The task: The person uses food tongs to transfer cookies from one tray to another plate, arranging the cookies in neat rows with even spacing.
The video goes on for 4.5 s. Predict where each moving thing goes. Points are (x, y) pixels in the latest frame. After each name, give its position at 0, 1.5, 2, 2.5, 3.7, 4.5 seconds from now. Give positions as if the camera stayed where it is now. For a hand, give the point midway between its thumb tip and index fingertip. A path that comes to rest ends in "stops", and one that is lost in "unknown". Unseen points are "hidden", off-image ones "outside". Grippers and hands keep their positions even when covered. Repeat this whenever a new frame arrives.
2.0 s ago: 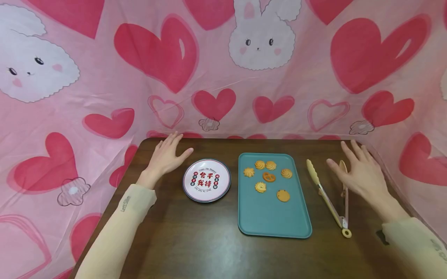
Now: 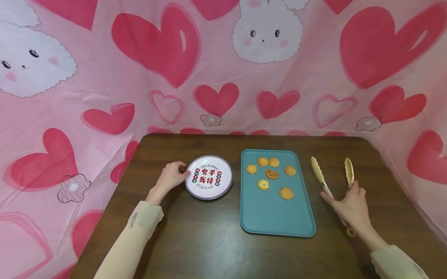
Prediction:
yellow-tipped food tongs: (339, 194) (343, 186) (334, 176) (323, 176) (316, 177) (308, 170)
round ridged golden cookie: (290, 170) (290, 170) (290, 170) (290, 170) (290, 170) (283, 162)
right hand: (344, 189) (345, 183) (335, 175) (323, 176) (319, 180) (311, 172)

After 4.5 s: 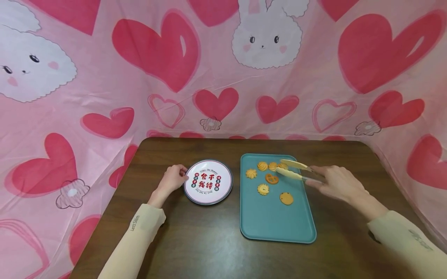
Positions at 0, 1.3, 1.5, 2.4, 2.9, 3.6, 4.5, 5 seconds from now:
yellow-tipped food tongs: (307, 174) (255, 163) (244, 164) (223, 169) (222, 170) (222, 170) (230, 167) (263, 164)
round ridged golden cookie: (283, 166) (232, 160) (221, 162) (202, 168) stops
right hand: (311, 176) (256, 166) (245, 167) (221, 172) (219, 173) (220, 172) (230, 169) (263, 165)

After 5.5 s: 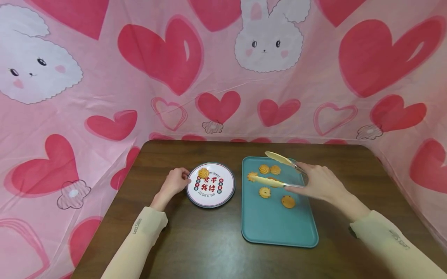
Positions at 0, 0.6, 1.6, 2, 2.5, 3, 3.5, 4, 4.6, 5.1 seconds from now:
yellow-tipped food tongs: (291, 176) (314, 196) (317, 209) (318, 209) (317, 208) (308, 195) (290, 186) (272, 177) (253, 174) (243, 174)
larger round golden cookie: (288, 201) (288, 201) (288, 201) (288, 200) (288, 199) (277, 187) (263, 181) (247, 174) (230, 171) (220, 172)
right hand: (292, 177) (315, 198) (319, 212) (321, 213) (320, 211) (309, 198) (291, 190) (272, 180) (253, 177) (242, 177)

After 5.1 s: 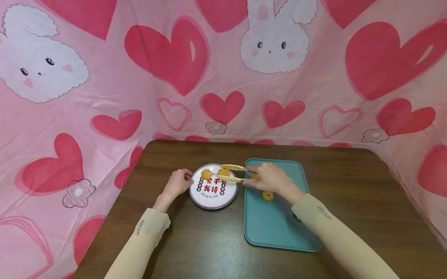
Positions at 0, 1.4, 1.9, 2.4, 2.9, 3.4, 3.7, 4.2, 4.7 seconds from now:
yellow-tipped food tongs: (247, 175) (241, 176) (241, 177) (242, 175) (260, 167) (279, 168) (291, 171) (304, 177) (306, 179)
right hand: (245, 178) (239, 178) (239, 179) (242, 177) (260, 170) (280, 170) (292, 172) (305, 177) (308, 180)

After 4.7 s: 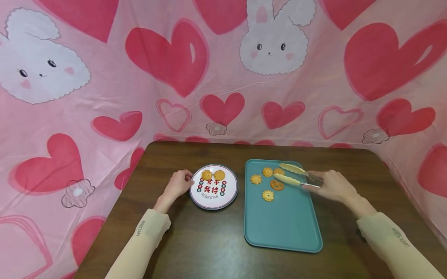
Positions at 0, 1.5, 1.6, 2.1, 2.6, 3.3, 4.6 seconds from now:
yellow-tipped food tongs: (306, 180) (305, 180) (305, 180) (304, 177) (291, 173) (269, 172) (235, 181)
round ridged golden cookie: (279, 172) (279, 170) (279, 170) (277, 168) (265, 167) (243, 168) (212, 179)
right hand: (307, 181) (306, 182) (306, 182) (304, 178) (293, 176) (271, 175) (237, 184)

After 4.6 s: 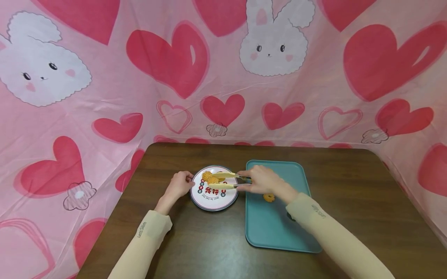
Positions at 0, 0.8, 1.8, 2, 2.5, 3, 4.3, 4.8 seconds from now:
yellow-tipped food tongs: (235, 181) (225, 186) (222, 187) (222, 187) (222, 187) (223, 187) (248, 177) (268, 178)
round ridged golden cookie: (213, 180) (203, 186) (200, 186) stops
right hand: (237, 184) (225, 188) (222, 189) (222, 189) (222, 189) (221, 189) (248, 180) (269, 180)

